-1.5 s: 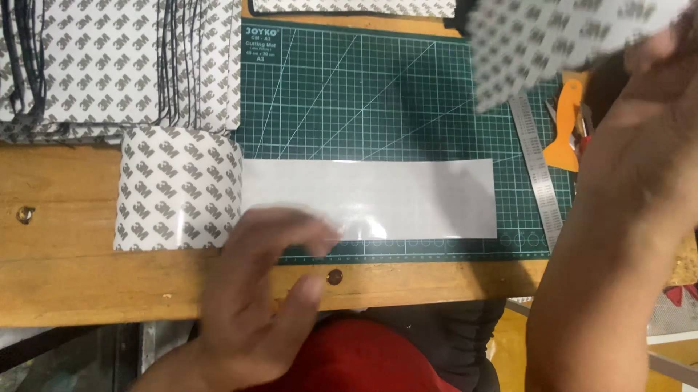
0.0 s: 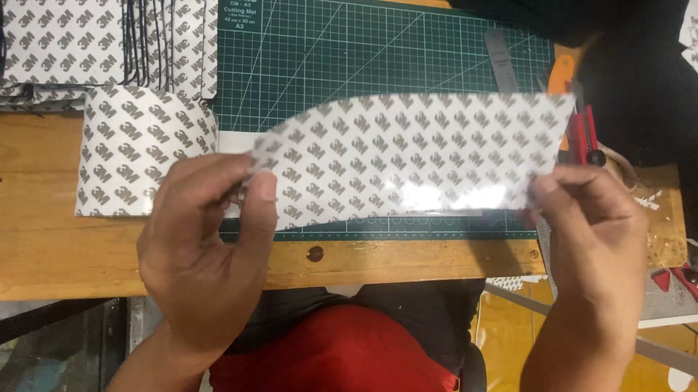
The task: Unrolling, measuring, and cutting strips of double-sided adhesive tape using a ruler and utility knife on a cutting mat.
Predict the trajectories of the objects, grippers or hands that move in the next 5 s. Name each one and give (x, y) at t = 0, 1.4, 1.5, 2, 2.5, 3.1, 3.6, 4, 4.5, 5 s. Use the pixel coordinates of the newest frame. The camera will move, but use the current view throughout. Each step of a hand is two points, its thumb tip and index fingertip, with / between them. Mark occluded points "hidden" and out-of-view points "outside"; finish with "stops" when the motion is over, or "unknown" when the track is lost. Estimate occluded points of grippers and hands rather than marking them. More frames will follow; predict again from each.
cut strip of 3M-printed sheet: (409, 152) (361, 171) (363, 170) (359, 175) (361, 172) (370, 169) (361, 174) stops
left hand: (264, 188)/(249, 172) (256, 202)/(224, 182) (260, 207)/(225, 196) (247, 205)/(225, 206) (262, 198)/(238, 195) (268, 198)/(241, 192) (255, 198)/(228, 195) (259, 195)/(232, 189) stops
right hand: (538, 185)/(543, 182) (494, 189)/(490, 191) (496, 187)/(492, 191) (494, 183)/(494, 198) (487, 187)/(488, 202) (495, 186)/(493, 200) (488, 186)/(487, 200) (481, 190)/(480, 195) (475, 194)/(474, 196) (474, 192)/(474, 197)

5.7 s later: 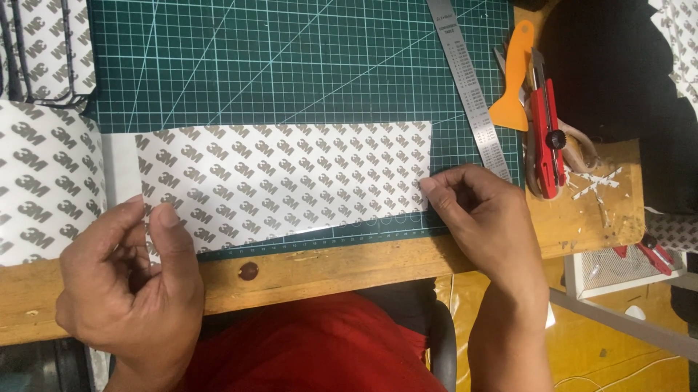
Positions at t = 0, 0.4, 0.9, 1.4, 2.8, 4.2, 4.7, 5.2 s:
cut strip of 3M-printed sheet: (287, 181) (289, 182) (291, 181) (292, 181) (299, 174) (314, 170) (320, 168) (322, 169)
left hand: (167, 209)/(130, 206) (170, 209)/(134, 207) (174, 210)/(136, 207) (173, 209)/(139, 205) (183, 197)/(154, 196) (173, 189)/(166, 207) (170, 188)/(162, 204) (170, 186)/(164, 213)
right hand: (425, 190)/(427, 190) (426, 189)/(428, 194) (425, 191)/(428, 192) (426, 188)/(429, 193) (422, 187)/(439, 192) (425, 185)/(441, 187) stops

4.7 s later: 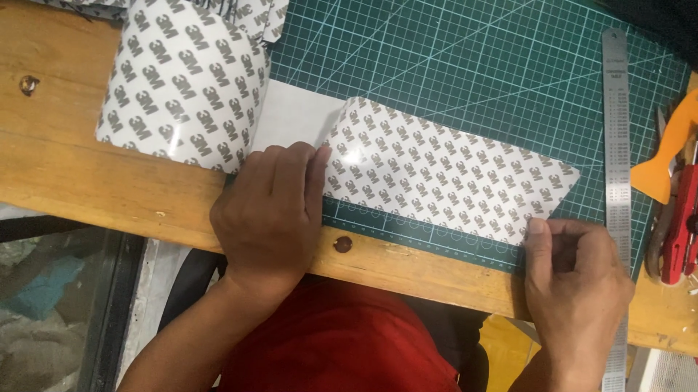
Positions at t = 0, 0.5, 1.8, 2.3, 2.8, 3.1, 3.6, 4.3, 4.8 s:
cut strip of 3M-printed sheet: (447, 173) (446, 174) (447, 175) (447, 174) (443, 174) (442, 173) (437, 171) (430, 169) (429, 173)
left hand: (324, 148)/(308, 160) (323, 146)/(305, 168) (321, 142)/(301, 182) (319, 143)/(302, 179) (318, 143)/(301, 179) (318, 142)/(300, 180) (281, 147)/(308, 122) (313, 145)/(316, 133) (317, 144)/(315, 134)
right hand: (537, 224)/(552, 233) (536, 225)/(554, 234) (538, 223)/(555, 235) (537, 224)/(554, 234) (536, 224)/(553, 234) (536, 226)/(554, 235) (538, 225)/(555, 234) (541, 235)/(557, 188) (565, 230)/(566, 189)

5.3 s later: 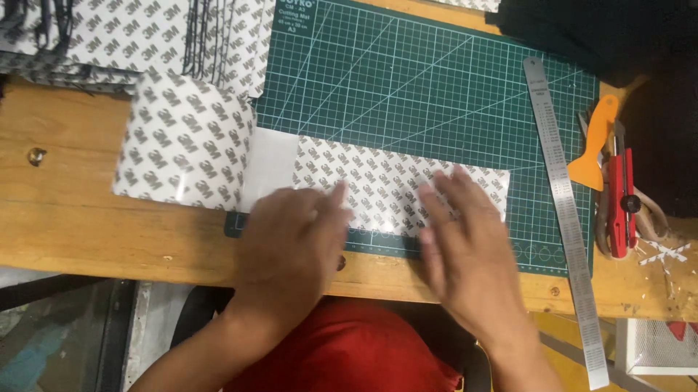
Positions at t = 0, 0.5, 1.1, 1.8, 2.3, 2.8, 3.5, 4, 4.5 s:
left hand: (346, 217)/(341, 190) (370, 224)/(346, 159) (365, 214)/(352, 159) (361, 212)/(360, 161) (356, 217)/(355, 164) (366, 219)/(355, 160) (381, 232)/(350, 160) (377, 211)/(333, 144) (262, 241)/(223, 245)
right hand: (421, 233)/(424, 186) (462, 219)/(470, 178) (497, 222)/(502, 187) (436, 205)/(411, 167) (540, 207)/(509, 179) (445, 195)/(429, 148) (530, 222)/(512, 191) (516, 220)/(502, 196) (553, 220)/(542, 204)

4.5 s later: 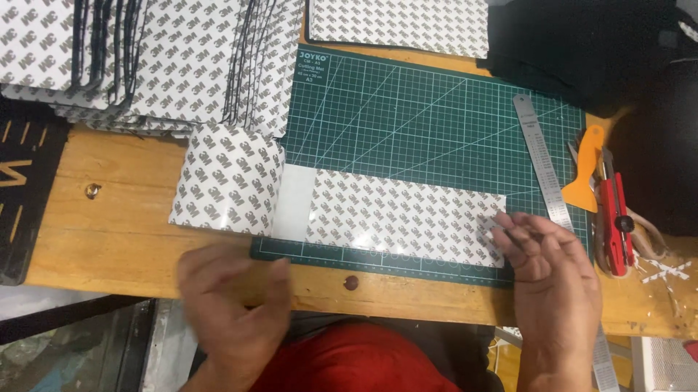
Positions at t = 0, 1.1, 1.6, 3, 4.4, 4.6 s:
cut strip of 3M-printed sheet: (406, 219) (398, 221) (393, 214) (408, 216) (468, 272) (427, 278)
roll of 3M double-sided tape: (227, 181) (226, 182) (230, 182) (229, 182) (391, 128) (409, 105)
left hand: (283, 260)/(250, 263) (259, 234)/(256, 247) (264, 234)/(260, 250) (262, 235)/(250, 247) (378, 156)/(367, 177) (386, 119)/(377, 139)
right hand: (545, 238)/(534, 224) (487, 270)/(514, 244) (414, 263)/(437, 234) (479, 245)/(495, 225) (474, 245)/(480, 173) (523, 227)/(528, 169)

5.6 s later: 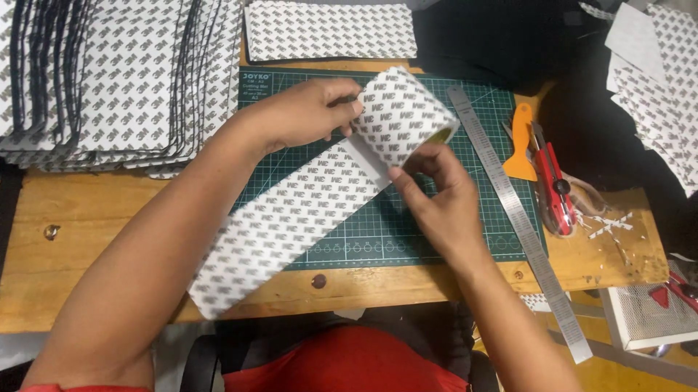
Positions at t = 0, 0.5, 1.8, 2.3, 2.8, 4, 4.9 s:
cut strip of 3M-printed sheet: (289, 218) (298, 217) (295, 194) (287, 195) (284, 197) (278, 200) (278, 200)
roll of 3M double-sided tape: (404, 118) (439, 147) (496, 167) (501, 170) (499, 170) (494, 181) (493, 182)
left hand: (354, 107)/(367, 111) (398, 121)/(405, 125) (363, 235)/(366, 187) (363, 237)/(360, 188) (359, 244)/(354, 189) (367, 226)/(367, 182) (374, 224)/(377, 187)
right hand: (391, 177)/(404, 157) (423, 200)/(432, 177) (543, 198)/(529, 216) (540, 207)/(522, 177) (462, 218)/(482, 197) (451, 227)/(467, 237) (445, 226)/(465, 218)

